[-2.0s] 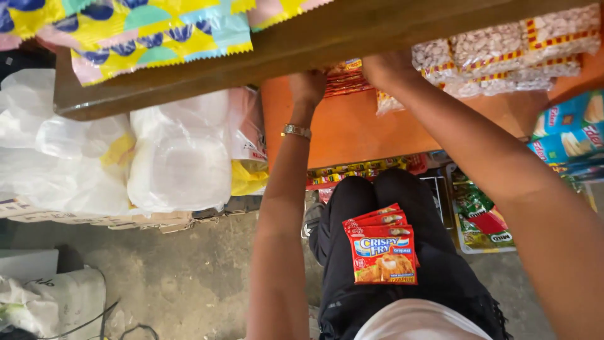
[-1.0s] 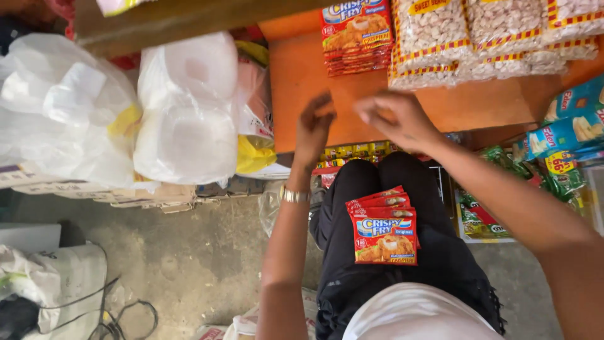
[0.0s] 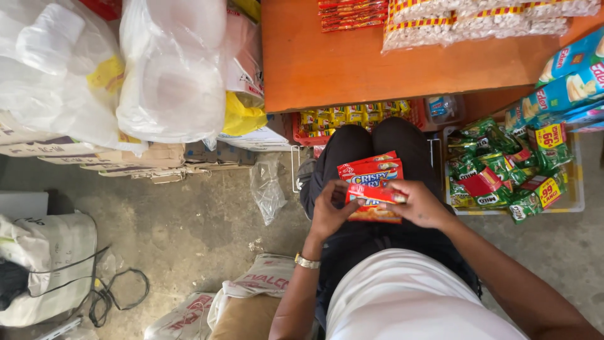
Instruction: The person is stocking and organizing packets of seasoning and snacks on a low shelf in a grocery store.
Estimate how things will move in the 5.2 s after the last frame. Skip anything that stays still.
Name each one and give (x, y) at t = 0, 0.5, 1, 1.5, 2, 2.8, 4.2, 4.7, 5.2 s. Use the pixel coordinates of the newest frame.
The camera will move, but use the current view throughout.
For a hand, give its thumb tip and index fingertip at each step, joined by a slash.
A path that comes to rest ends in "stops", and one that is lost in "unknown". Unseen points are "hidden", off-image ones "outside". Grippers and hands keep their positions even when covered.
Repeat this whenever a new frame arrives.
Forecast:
red Crispy Fry packet: (376, 195) (365, 177) (373, 178) (374, 177) (368, 177) (369, 177) (380, 179) (371, 176) (365, 128)
left hand: (361, 200)/(347, 188) (349, 187)/(353, 180) (347, 198)/(339, 169) (353, 198)/(356, 178) (367, 199)/(357, 171) (354, 186)/(345, 162) (361, 205)/(368, 191) (358, 195)/(357, 176) (342, 156)/(340, 140)
right hand: (384, 209)/(385, 197) (393, 178)/(386, 160) (388, 181)/(393, 154) (395, 177)/(406, 143) (391, 190)/(383, 165) (388, 189)/(384, 159) (392, 194)/(384, 175) (390, 187)/(391, 159) (385, 144)/(382, 114)

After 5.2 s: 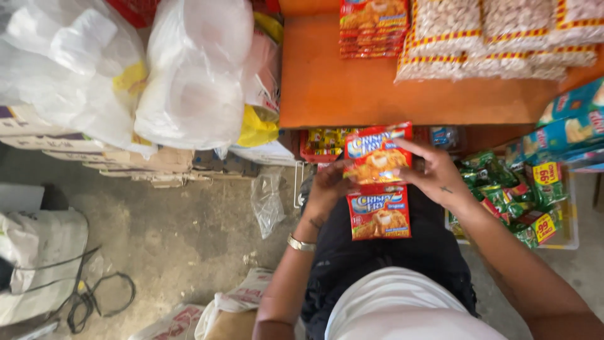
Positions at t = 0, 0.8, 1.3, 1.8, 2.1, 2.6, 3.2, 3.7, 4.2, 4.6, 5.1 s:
red Crispy Fry packet: (378, 155) (360, 32) (361, 46) (356, 25) (367, 9) stops
red Crispy Fry packet: (379, 213) (379, 213) (379, 213) (379, 213) (379, 213) (381, 216) (394, 199) (383, 202) (384, 203) (382, 199) (382, 195)
left hand: (352, 179)/(352, 164) (343, 40)/(348, 32) (355, 58)/(355, 47) (357, 131)/(355, 107) (350, 190)/(345, 175) (352, 215)/(345, 205) (373, 223)/(377, 219) (357, 207)/(370, 211) (365, 211)/(376, 220) (376, 225)/(379, 223) (377, 221)/(377, 212)
right hand: (397, 172)/(395, 143) (389, 41)/(380, 24) (375, 38)/(375, 30) (382, 53)/(378, 45) (382, 164)/(384, 151) (390, 222)/(398, 191) (404, 191)/(402, 180) (397, 209)/(404, 173) (403, 201)/(397, 180) (397, 214)/(389, 193) (394, 221)/(389, 190)

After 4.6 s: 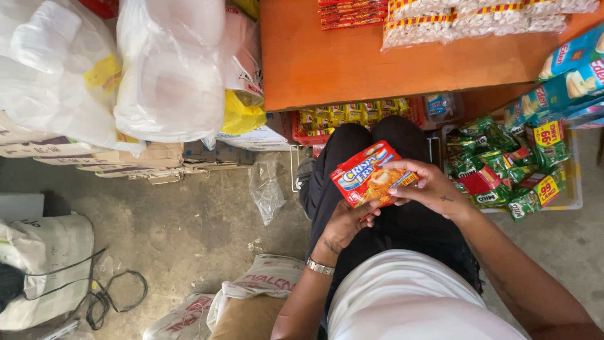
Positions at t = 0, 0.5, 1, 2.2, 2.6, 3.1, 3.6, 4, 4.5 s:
red Crispy Fry packet: (374, 177) (374, 171) (383, 185) (358, 59) (345, 10) outside outside outside outside
red Crispy Fry packet: (350, 178) (350, 178) (350, 178) (350, 178) (350, 178) (350, 178) (350, 178) (358, 177) (370, 156)
left hand: (373, 203)/(375, 201) (373, 199)/(374, 190) (377, 213)/(378, 194) (338, 94)/(329, 50) (326, 10)/(321, 13) (341, 29)/(338, 15) (327, 25)/outside (331, 163)/(325, 151) (352, 179)/(356, 174)
right hand: (392, 190)/(384, 169) (390, 198)/(384, 166) (398, 196)/(389, 157) (383, 88)/(387, 46) outside outside (353, 7)/(343, 1) (376, 185)/(372, 144) (389, 144)/(385, 140)

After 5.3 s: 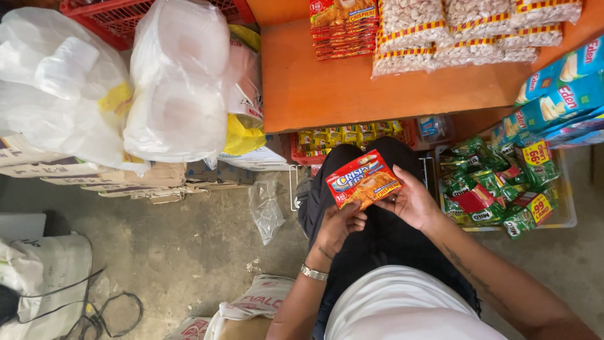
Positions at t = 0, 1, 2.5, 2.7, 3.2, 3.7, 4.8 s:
red Crispy Fry packet: (363, 180) (377, 194) (393, 188) (387, 192) (359, 114) (349, 26) outside
left hand: (355, 203)/(362, 208) (344, 184)/(365, 190) (377, 199)/(383, 188) (377, 203)/(377, 197) (342, 146)/(333, 123) (328, 27)/(326, 27) (313, 84)/(316, 62)
right hand: (396, 170)/(381, 175) (383, 177)/(381, 173) (416, 156)/(406, 165) (403, 171)/(400, 158) (386, 122)/(379, 102) (371, 24)/(375, 29) (368, 65)/(363, 61)

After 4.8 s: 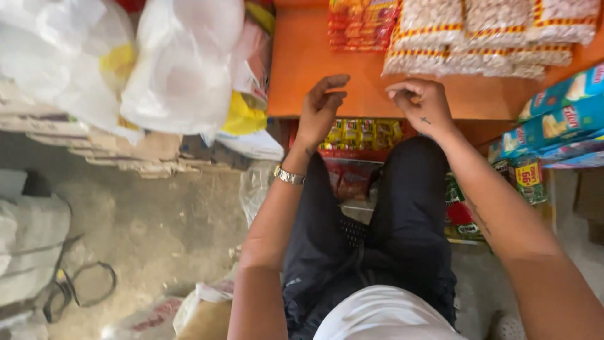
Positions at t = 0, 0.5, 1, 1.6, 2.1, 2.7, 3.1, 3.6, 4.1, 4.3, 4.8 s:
clear plastic bag of Crispy Fry packets: (351, 179) (351, 179) (276, 218) (288, 209) (291, 225) (264, 219) (308, 196) outside (544, 197) (548, 207) (508, 211)
left hand: (338, 99)/(346, 79) (293, 230)/(300, 230) (310, 250)/(310, 244) (312, 248)/(314, 244) (316, 248)/(317, 243) (298, 216)/(285, 203) (352, 227)/(319, 188) (385, 235)/(345, 209) (368, 231)/(362, 218) (374, 249)/(375, 243) (362, 268)/(363, 262)
right hand: (394, 92)/(389, 88) (302, 209)/(300, 208) (295, 209)/(290, 201) (293, 196)/(301, 180) (302, 217)/(312, 211) (319, 205)/(313, 200) (351, 220)/(359, 215) (370, 252)/(376, 240) (393, 247)/(398, 226) (396, 243)/(403, 216) (426, 208)/(440, 190)

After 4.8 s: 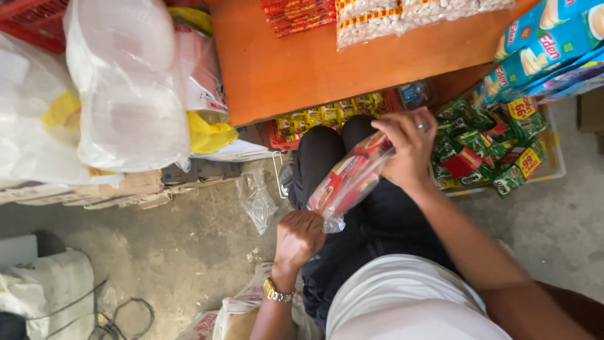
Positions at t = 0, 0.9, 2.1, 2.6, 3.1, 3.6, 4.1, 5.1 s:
clear plastic bag of Crispy Fry packets: (361, 172) (379, 164) (369, 165) (350, 178) (337, 159) (335, 164) (351, 184) (364, 211)
left hand: (322, 229)/(320, 225) (341, 190)/(332, 179) (314, 190)/(313, 195) (290, 159)/(284, 167) (312, 190)/(284, 158) (301, 185)/(298, 177) (326, 211)/(293, 200) (331, 182)/(331, 170)
right hand: (367, 154)/(373, 133) (421, 137)/(422, 123) (315, 226)/(320, 209) (320, 254)/(327, 248) (334, 173)/(317, 146) (337, 156)/(348, 117) (351, 175)/(355, 147) (345, 138)/(355, 123)

